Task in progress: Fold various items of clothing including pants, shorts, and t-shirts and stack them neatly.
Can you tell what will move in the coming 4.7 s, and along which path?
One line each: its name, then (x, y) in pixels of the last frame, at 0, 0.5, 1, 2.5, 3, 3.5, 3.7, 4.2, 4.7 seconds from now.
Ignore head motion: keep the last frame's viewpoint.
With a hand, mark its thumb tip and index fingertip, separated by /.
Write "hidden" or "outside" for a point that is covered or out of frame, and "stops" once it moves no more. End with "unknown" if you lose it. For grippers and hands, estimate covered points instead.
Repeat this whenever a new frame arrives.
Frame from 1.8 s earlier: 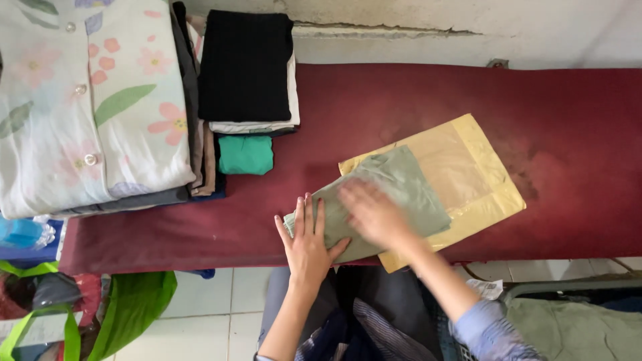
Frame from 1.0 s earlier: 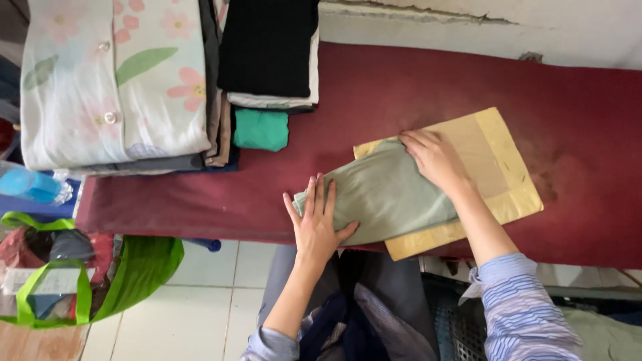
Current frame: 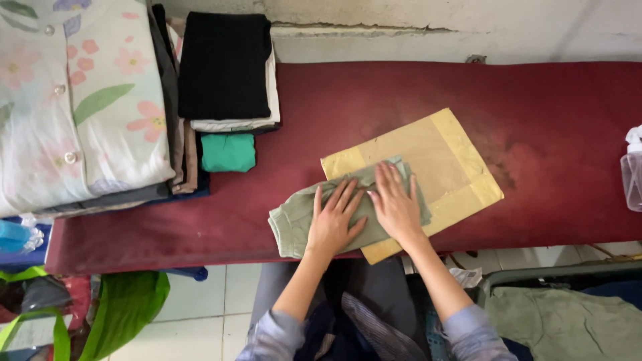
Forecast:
sage green shorts: (349, 209) (345, 210) (353, 212) (394, 221) (381, 192) (380, 192) (380, 191) (335, 143) (226, 59)
left hand: (365, 220)/(360, 188) (359, 224)/(353, 194) (312, 273)/(287, 220) (341, 202)/(348, 212) (347, 206)/(335, 206) (350, 206)/(336, 195) (363, 203)/(343, 207) (310, 118)/(308, 123) (189, 54)/(174, 65)
right hand: (372, 191)/(378, 166) (362, 192)/(365, 164) (363, 175)/(359, 148) (423, 220)/(409, 210) (392, 163)/(392, 162) (382, 211)/(398, 191) (381, 212)/(396, 192) (405, 224)/(404, 206) (389, 230)/(386, 216)

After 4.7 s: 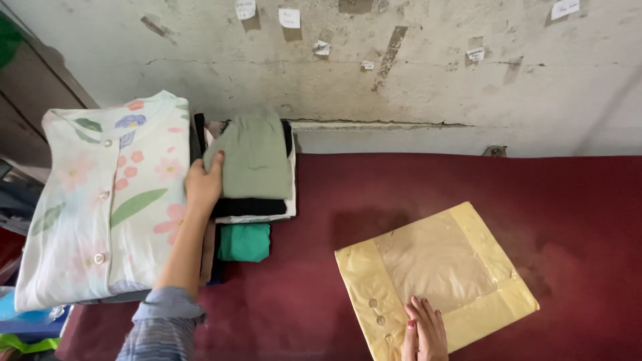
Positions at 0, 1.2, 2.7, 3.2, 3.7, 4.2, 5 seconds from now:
green Street Racing t-shirt: hidden hidden outside outside outside outside (357, 319)
left hand: (221, 151)/(208, 158) (279, 178)/(238, 147) (404, 320)/(397, 283) (399, 318)/(392, 282) outside/(449, 334) unknown
right hand: (414, 323)/(410, 305) (410, 312)/(406, 296) outside outside outside outside outside/(464, 341)

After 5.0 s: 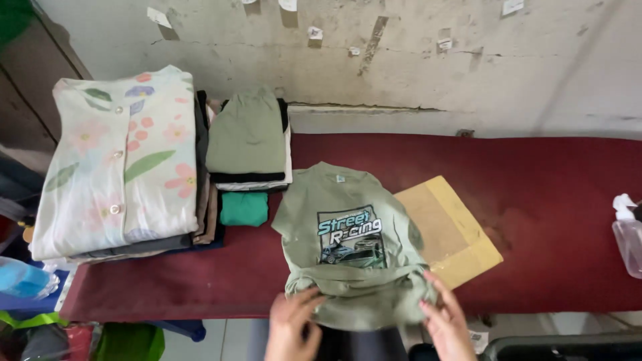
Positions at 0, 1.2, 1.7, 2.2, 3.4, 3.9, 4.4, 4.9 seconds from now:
green Street Racing t-shirt: (351, 246) (358, 231) (389, 184) (425, 68) (419, 156) (425, 154) (409, 94) (382, 237)
left hand: (310, 320)/(320, 297) (252, 245)/(251, 221) (230, 134)/(252, 144) (277, 93)/(253, 94) (280, 137)/(284, 148) (282, 62)/(274, 72) unknown
right hand: (430, 304)/(433, 277) (508, 244)/(513, 245) (585, 123)/(576, 124) (586, 71)/(564, 58) outside unknown

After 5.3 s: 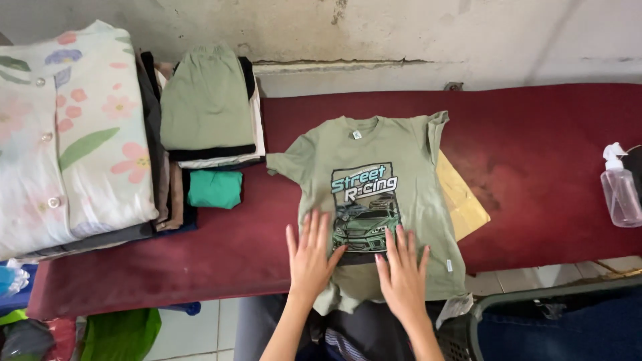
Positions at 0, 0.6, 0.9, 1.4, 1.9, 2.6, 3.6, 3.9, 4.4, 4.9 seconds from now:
left hand: (343, 246)/(323, 214) (346, 246)/(314, 211) (345, 244)/(311, 209) stops
right hand: (388, 260)/(397, 232) (385, 247)/(395, 221) (434, 236)/(449, 216) stops

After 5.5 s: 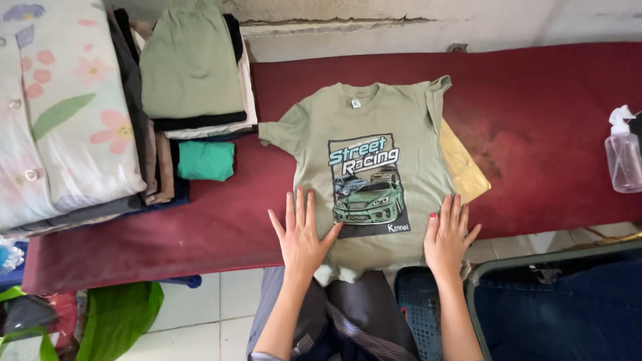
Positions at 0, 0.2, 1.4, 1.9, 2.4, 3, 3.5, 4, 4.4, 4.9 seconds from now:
green Street Racing t-shirt: (367, 178) (367, 178) (361, 202) (368, 205) outside (360, 157) (367, 168) (371, 185) (371, 188) (360, 181)
left hand: (341, 221)/(307, 189) (340, 221)/(307, 189) (362, 142)/(361, 126) (355, 114)/(354, 109) outside (266, 230)/(265, 229) (290, 251)/(271, 231) (298, 172)/(287, 148) (310, 148)/(293, 123) (313, 154)/(296, 128)
right hand: (434, 215)/(451, 193) (434, 214)/(451, 193) (439, 245)/(463, 228) (472, 244)/(481, 243) (583, 79)/(588, 71) (486, 213)/(475, 196) (497, 217)/(500, 204) (478, 130)/(472, 125) (431, 118)/(441, 112) (420, 116)/(417, 100)

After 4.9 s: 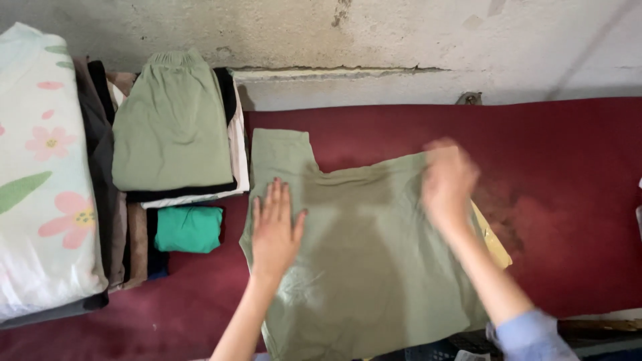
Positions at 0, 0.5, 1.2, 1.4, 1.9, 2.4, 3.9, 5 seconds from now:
green Street Racing t-shirt: (361, 251) (356, 252) (366, 250) (364, 250) (369, 256) (373, 256) (371, 241) (376, 254)
left hand: (308, 214)/(288, 185) (282, 257)/(259, 227) (321, 291)/(297, 257) (336, 310)/(314, 272) outside/(293, 347) outside (346, 295)/(331, 256) (279, 346)/(252, 326)
right hand: (430, 175)/(427, 158) (430, 209)/(441, 184) (505, 264)/(516, 266) (489, 294)/(503, 288) (478, 336)/(480, 306) (513, 326)/(506, 308) (435, 264)/(440, 233) (300, 279)/(274, 264)

